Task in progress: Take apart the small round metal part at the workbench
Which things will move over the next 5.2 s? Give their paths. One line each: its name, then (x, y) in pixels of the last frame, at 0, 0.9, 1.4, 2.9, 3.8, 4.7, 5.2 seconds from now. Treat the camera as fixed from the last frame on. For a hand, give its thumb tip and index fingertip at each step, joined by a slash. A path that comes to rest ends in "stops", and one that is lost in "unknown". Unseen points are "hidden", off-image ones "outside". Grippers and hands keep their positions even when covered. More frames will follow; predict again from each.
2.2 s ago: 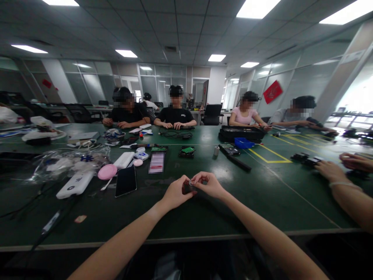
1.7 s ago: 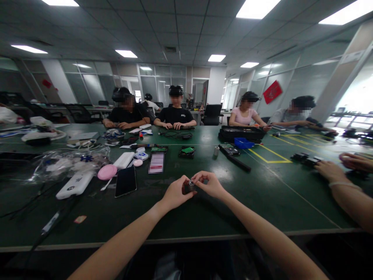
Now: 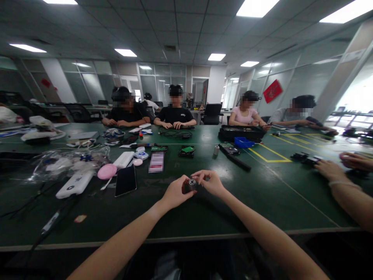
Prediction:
right hand: (197, 179)/(200, 184) (201, 187)/(204, 189) (198, 176)/(203, 180) (196, 183)/(196, 187) (200, 175)/(203, 182) (202, 185)/(200, 186) (198, 175)/(200, 177)

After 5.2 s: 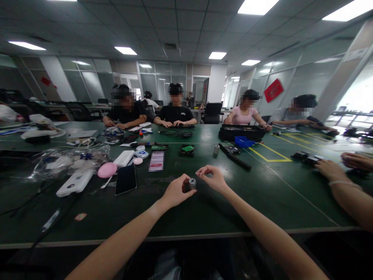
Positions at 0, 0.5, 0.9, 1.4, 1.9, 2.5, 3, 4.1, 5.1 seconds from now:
right hand: (198, 174)/(200, 176) (195, 179)/(196, 182) (195, 181)/(194, 184) (195, 181)/(194, 185) (196, 180)/(196, 184) (201, 184)/(197, 185) (200, 184)/(197, 185) (196, 179)/(197, 179) (195, 181)/(196, 184)

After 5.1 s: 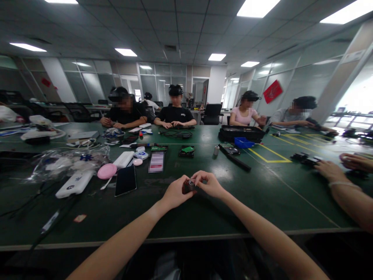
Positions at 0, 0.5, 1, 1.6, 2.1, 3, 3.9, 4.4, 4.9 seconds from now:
right hand: (195, 182)/(196, 186) (196, 183)/(196, 187) (196, 184)/(195, 188) (197, 184)/(196, 188) (198, 179)/(197, 183) (202, 185)/(198, 186) (200, 186)/(197, 178) (201, 185)/(199, 173) (197, 177)/(198, 166)

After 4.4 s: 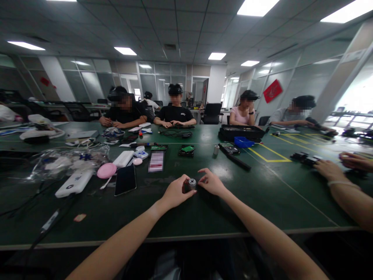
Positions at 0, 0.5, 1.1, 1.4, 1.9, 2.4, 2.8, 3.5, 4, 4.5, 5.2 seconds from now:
right hand: (201, 184)/(199, 173) (196, 177)/(198, 165) (194, 180)/(194, 171) (193, 181)/(192, 173) (193, 181)/(190, 178) (192, 181)/(190, 181) (196, 175)/(194, 175) (199, 184)/(200, 183) (199, 184)/(201, 183) (200, 184)/(201, 183) (194, 180)/(193, 180)

